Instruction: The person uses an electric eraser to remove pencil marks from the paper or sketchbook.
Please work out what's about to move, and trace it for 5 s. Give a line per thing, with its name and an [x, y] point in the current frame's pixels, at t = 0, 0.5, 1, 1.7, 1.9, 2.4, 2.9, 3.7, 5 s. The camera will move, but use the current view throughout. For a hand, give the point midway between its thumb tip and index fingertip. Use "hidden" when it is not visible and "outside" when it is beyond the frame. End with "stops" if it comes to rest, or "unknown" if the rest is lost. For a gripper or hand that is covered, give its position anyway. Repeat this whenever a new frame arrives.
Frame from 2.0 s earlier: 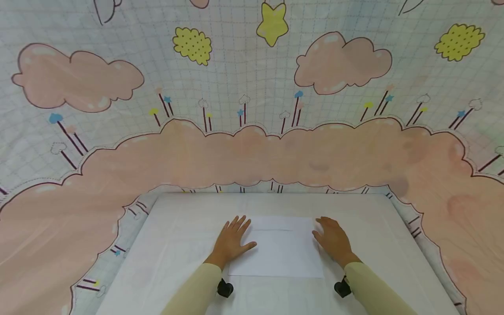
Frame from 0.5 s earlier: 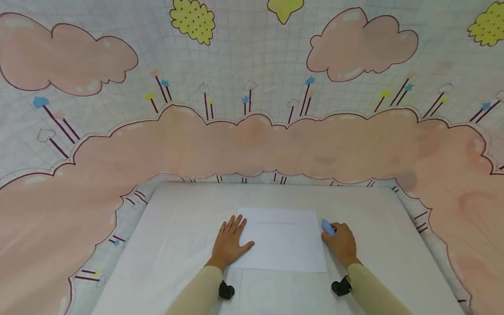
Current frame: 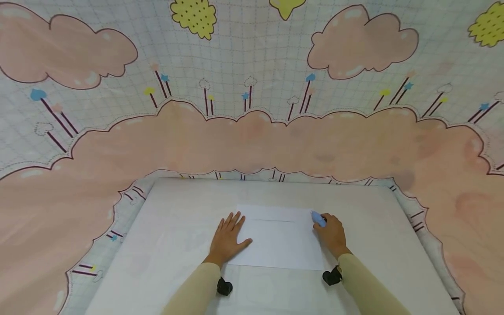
light blue electric eraser: [318, 219] [310, 219] [302, 221] [304, 225] stops
right hand: [313, 221] [303, 218] [296, 217] [296, 222] stops

